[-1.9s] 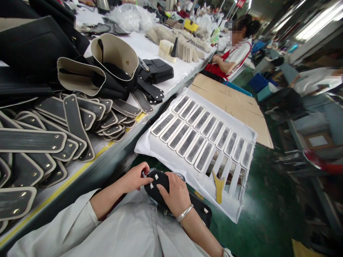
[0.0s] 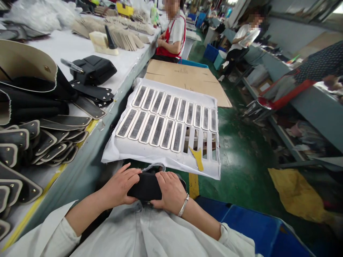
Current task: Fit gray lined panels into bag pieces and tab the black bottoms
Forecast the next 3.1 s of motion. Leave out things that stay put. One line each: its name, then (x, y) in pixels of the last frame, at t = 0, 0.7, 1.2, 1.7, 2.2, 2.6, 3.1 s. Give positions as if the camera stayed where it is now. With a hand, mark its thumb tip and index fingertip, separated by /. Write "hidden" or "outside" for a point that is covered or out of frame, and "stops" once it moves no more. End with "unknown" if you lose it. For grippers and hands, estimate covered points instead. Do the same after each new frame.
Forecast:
left hand: (134, 195)/(137, 185) (171, 202)/(175, 190) (178, 202)/(180, 188) (138, 207)/(136, 186) (110, 190)/(115, 183) (122, 182)/(125, 169) (127, 184)/(126, 168)
right hand: (152, 202)/(154, 176) (188, 197)/(186, 186) (186, 191)/(182, 181) (184, 191)/(184, 178) (172, 188)/(168, 178) (130, 177)/(135, 172) (159, 188)/(161, 173)

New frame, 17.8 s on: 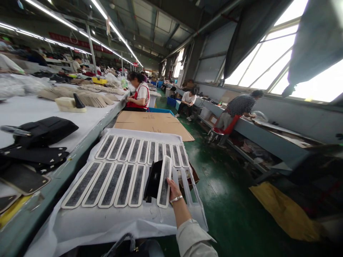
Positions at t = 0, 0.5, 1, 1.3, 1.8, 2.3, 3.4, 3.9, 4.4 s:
black insert with gray white-edged panel: (163, 181) outside outside outside outside outside outside outside outside
right hand: (167, 178)/(165, 181) outside/(139, 250) outside/(134, 226) outside outside outside outside outside outside

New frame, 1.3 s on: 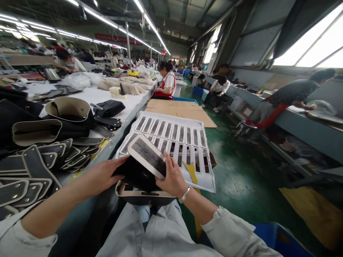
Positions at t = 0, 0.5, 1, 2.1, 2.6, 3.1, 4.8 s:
black insert with gray white-edged panel: (146, 162) (151, 168) (145, 173) (140, 181) (142, 180) (143, 188) (149, 188)
left hand: (124, 174)/(131, 157) (129, 178)/(133, 173) (122, 186)/(116, 179) (124, 189)/(121, 183) (122, 190)/(119, 179) (123, 191)/(120, 180) (155, 207)/(167, 190)
right hand: (160, 177)/(166, 150) (164, 180)/(165, 156) (158, 181)/(147, 167) (152, 186)/(138, 175) (153, 180)/(140, 177) (160, 200)/(146, 181) unknown

